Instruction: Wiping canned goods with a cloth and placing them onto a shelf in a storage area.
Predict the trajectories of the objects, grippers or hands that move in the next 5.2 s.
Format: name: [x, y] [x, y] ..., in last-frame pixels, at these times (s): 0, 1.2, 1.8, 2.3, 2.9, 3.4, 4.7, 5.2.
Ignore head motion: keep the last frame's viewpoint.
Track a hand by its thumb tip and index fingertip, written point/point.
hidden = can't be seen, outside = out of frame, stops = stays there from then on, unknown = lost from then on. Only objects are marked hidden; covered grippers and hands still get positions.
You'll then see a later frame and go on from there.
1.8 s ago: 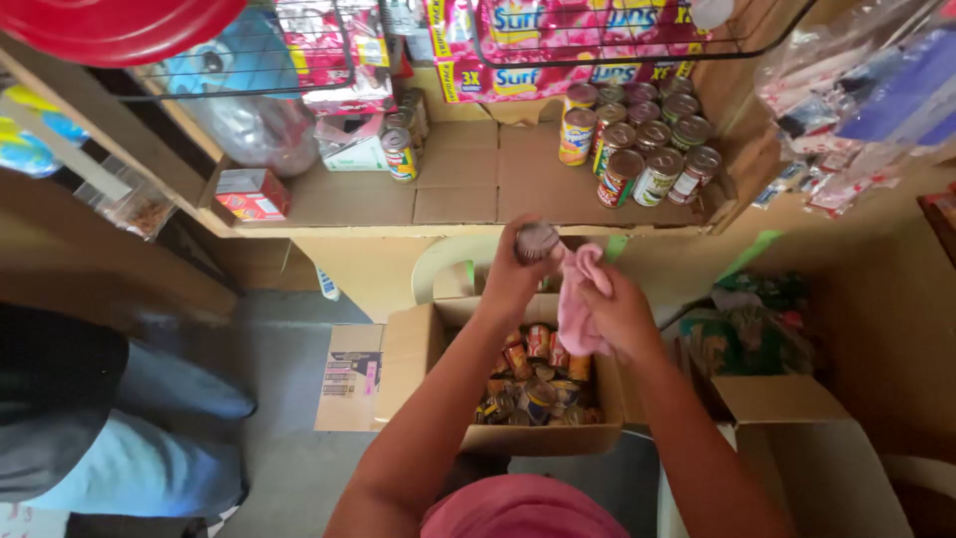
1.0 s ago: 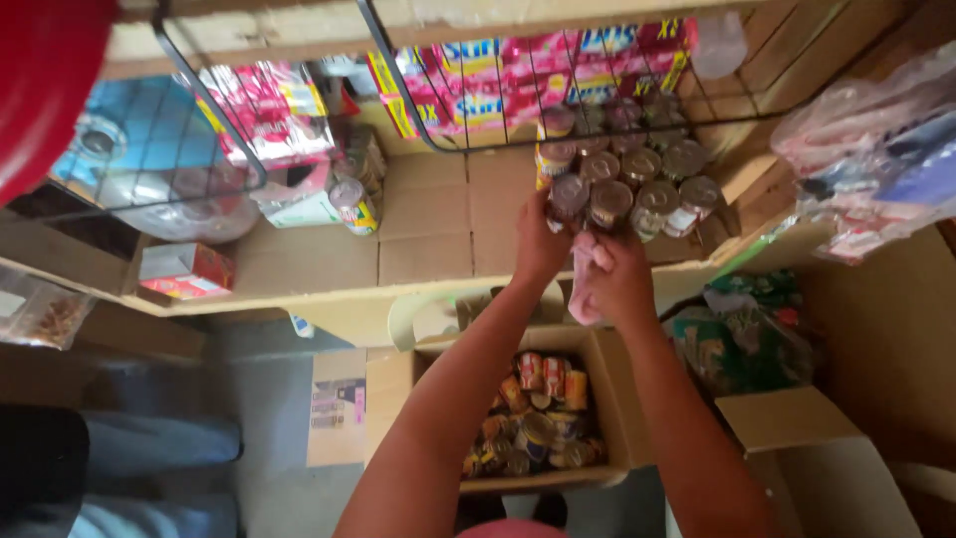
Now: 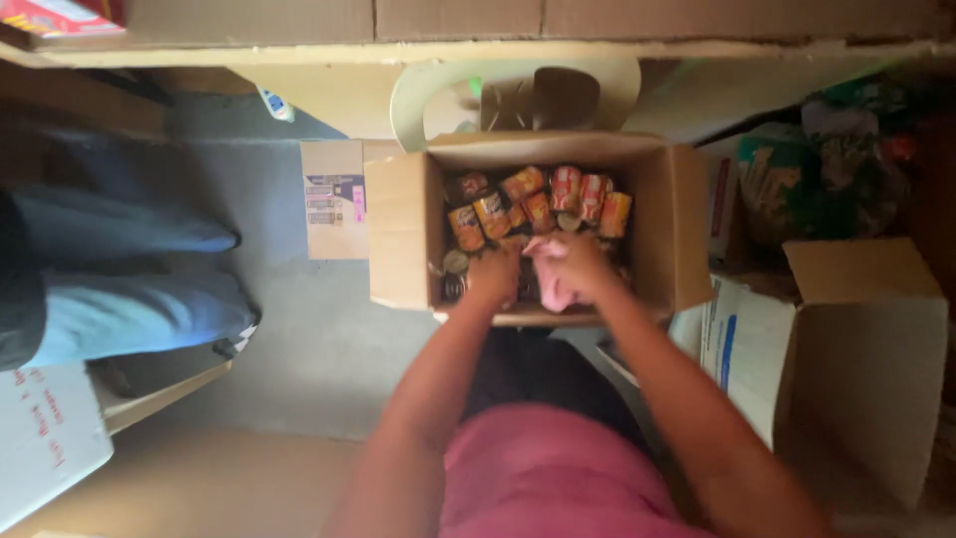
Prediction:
pink cloth: [551, 273] [639, 195] [589, 218] [533, 132] outside outside [517, 244] [563, 212]
Young's Town can with green and yellow label: hidden [549, 185] [548, 119] outside outside outside hidden hidden
left hand: [508, 291]/[508, 258] [530, 227]/[553, 206] [509, 202]/[553, 140] [486, 67]/outside outside outside [494, 215]/[483, 204] [486, 180]/[465, 155]
right hand: [552, 268]/[550, 248] [677, 169]/[658, 161] [609, 179]/[638, 106] [490, 127]/[545, 22] outside outside [511, 222]/[510, 224] [550, 166]/[537, 163]

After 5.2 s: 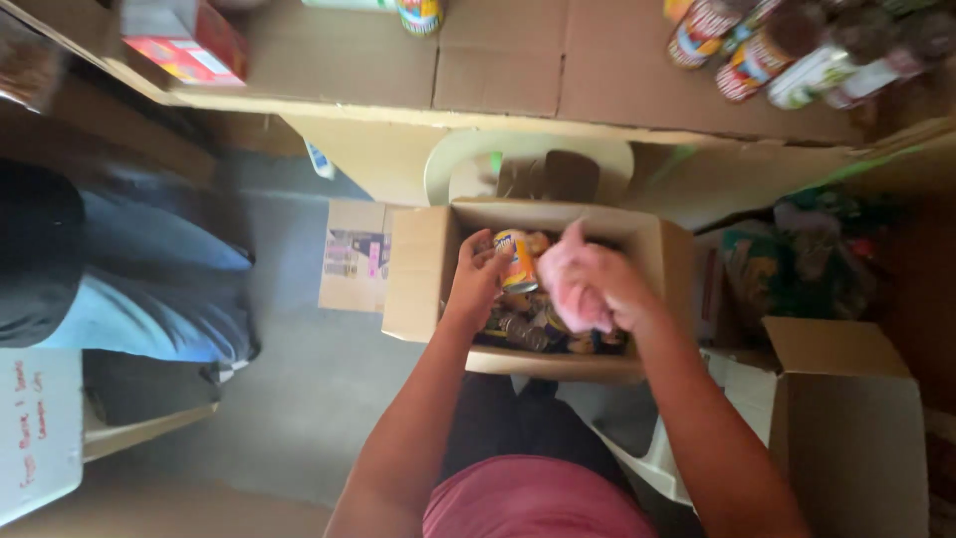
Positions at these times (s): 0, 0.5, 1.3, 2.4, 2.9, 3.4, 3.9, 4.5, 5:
pink cloth: [572, 281] [634, 235] [627, 258] [524, 108] [528, 16] outside outside [545, 264] [482, 278]
yellow can with blue lettering: [515, 262] [574, 283] [558, 198] [476, 15] outside outside stops
left hand: [508, 254]/[490, 234] [576, 291]/[550, 205] [535, 206]/[512, 147] [505, 28]/outside [500, 7]/outside outside outside [481, 243]/[485, 236] [478, 266]/[480, 278]
right hand: [564, 245]/[553, 242] [668, 192]/[621, 189] [626, 254]/[622, 218] [509, 93]/[524, 39] [508, 4]/outside outside outside [531, 255]/[530, 239] [481, 275]/[477, 265]

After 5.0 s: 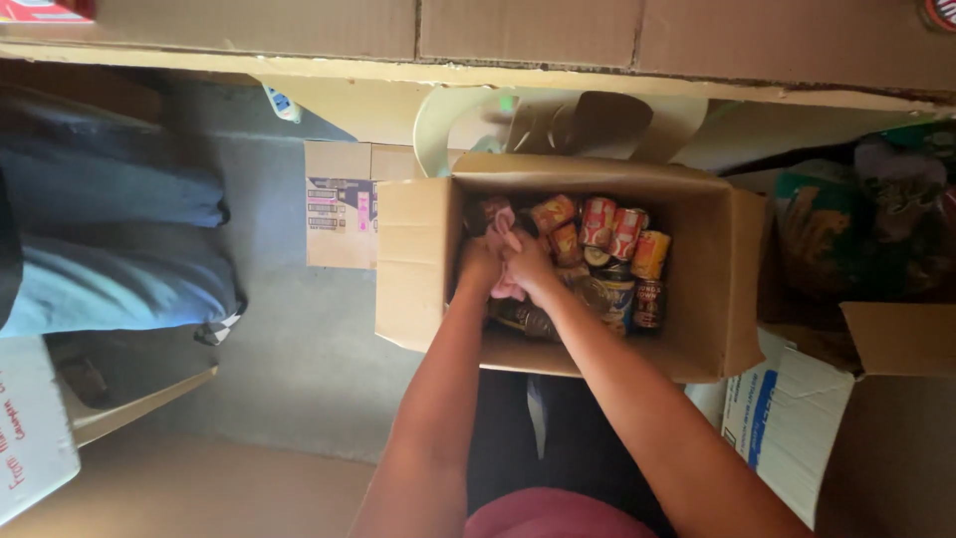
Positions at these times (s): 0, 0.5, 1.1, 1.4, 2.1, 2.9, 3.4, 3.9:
pink cloth: [505, 251] [590, 243] [720, 380] [838, 435] [782, 259] outside outside [770, 104]
yellow can with blue lettering: hidden [566, 291] [720, 443] outside [805, 280] outside outside hidden
left hand: [499, 232]/[501, 243] [549, 252]/[567, 253] [661, 299]/[619, 233] [760, 382]/[742, 309] [680, 210]/[669, 85] outside outside [693, 12]/outside
right hand: [504, 249]/[499, 235] [588, 230]/[571, 203] [733, 364]/[769, 352] [806, 423]/[903, 390] [855, 197]/[885, 109] outside outside [801, 60]/[795, 11]

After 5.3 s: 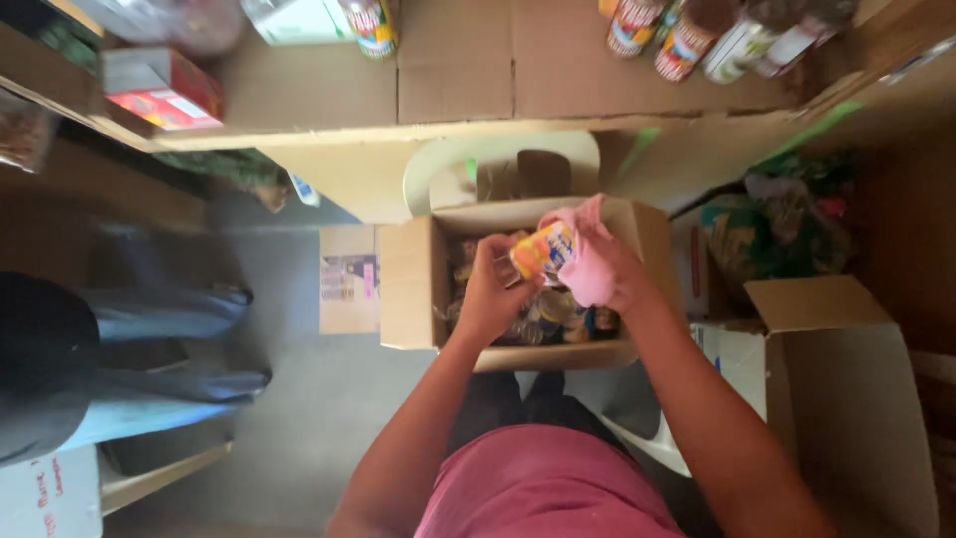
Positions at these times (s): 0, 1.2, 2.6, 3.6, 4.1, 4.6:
pink cloth: [587, 254] [567, 96] [541, 7] [570, 154] [539, 242] [529, 241]
yellow can with blue lettering: [541, 250] [534, 19] outside hidden hidden hidden
left hand: [541, 281]/[514, 247] [549, 38]/outside outside [534, 120]/[536, 90] [500, 235]/[489, 232] [518, 245]/[518, 257]
right hand: [593, 212]/[551, 220] [562, 57]/[564, 29] outside [554, 132]/[560, 95] [544, 232]/[545, 230] [527, 218]/[526, 220]

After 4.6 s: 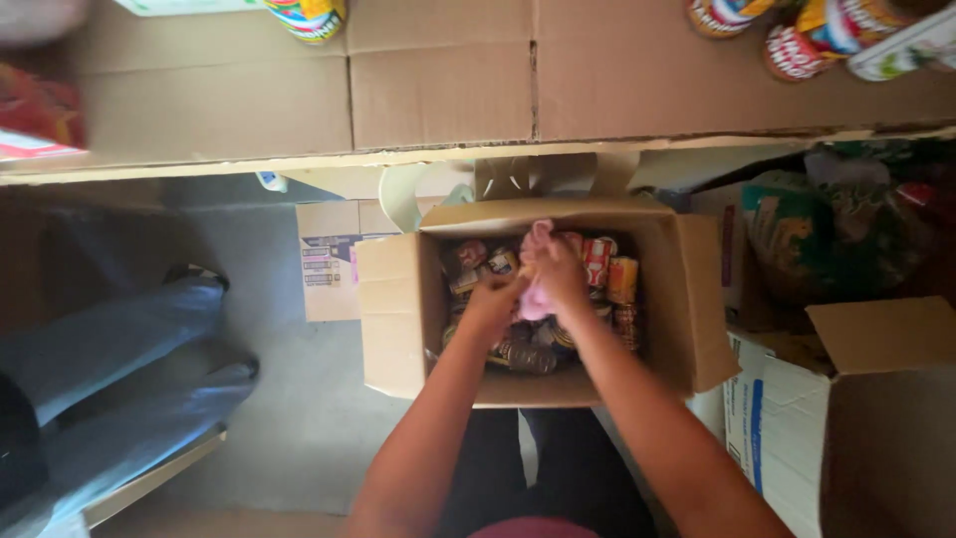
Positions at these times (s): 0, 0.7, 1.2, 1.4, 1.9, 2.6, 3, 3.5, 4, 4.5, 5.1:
pink cloth: [536, 273] [687, 330] [749, 336] [702, 378] [716, 306] [463, 75] outside [509, 98] [616, 269] [593, 260] [647, 265]
orange and red can: hidden [617, 356] [631, 346] [626, 363] [593, 279] outside outside outside stops
left hand: [523, 274]/[523, 283] [620, 405]/[631, 356] [657, 448]/[658, 374] [667, 507]/[655, 384] [616, 376]/[597, 278] [407, 26]/outside outside [425, 59]/outside [542, 262]/[543, 252] [582, 231]/[559, 224] [599, 249]/[587, 219]
right hand: [535, 247]/[533, 244] [688, 328]/[687, 290] [764, 319]/[731, 306] [708, 365]/[684, 344] [695, 298]/[683, 296] [430, 17]/outside outside [487, 31]/[484, 61] [621, 212]/[626, 231] [587, 239]/[594, 226] [649, 252]/[677, 226]

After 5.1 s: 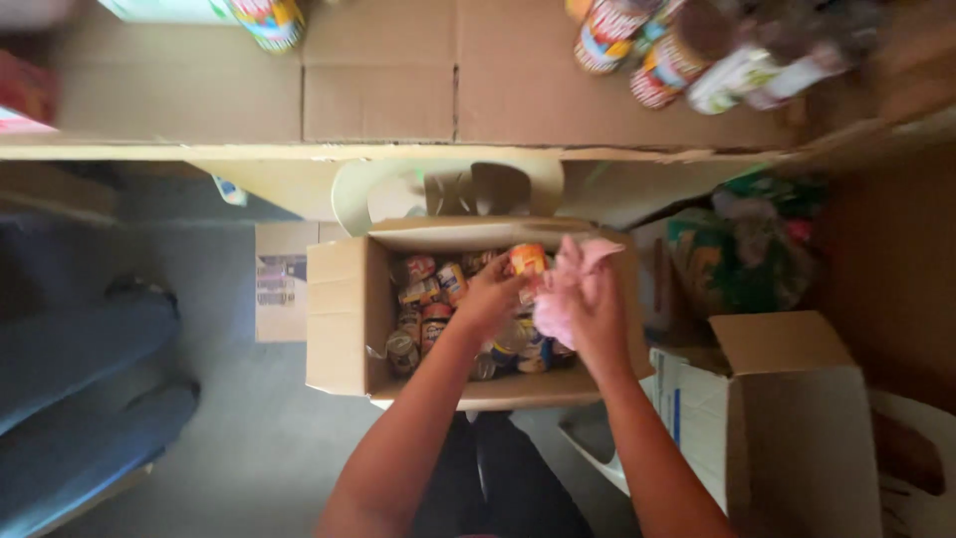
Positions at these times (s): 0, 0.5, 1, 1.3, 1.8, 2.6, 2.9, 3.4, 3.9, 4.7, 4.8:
pink cloth: [571, 291] [628, 325] [628, 414] [697, 333] [622, 269] [498, 184] [471, 80] outside outside [552, 285] [546, 287]
orange and red can: [527, 265] [579, 314] [570, 406] [478, 310] [481, 265] [460, 60] outside outside outside hidden hidden
left hand: [532, 280]/[523, 256] [613, 337]/[572, 255] [621, 481]/[627, 319] [526, 298]/[494, 182] [448, 185]/[475, 199] [495, 111]/outside [435, 24]/outside outside outside [537, 258]/[519, 239] [546, 263]/[518, 237]
right hand: [571, 279]/[594, 257] [641, 289]/[627, 285] [633, 401]/[630, 362] [691, 308]/[705, 245] [459, 282]/[482, 249] [464, 157]/[483, 68] [435, 55]/outside outside outside [548, 259]/[552, 256] [542, 264]/[542, 261]

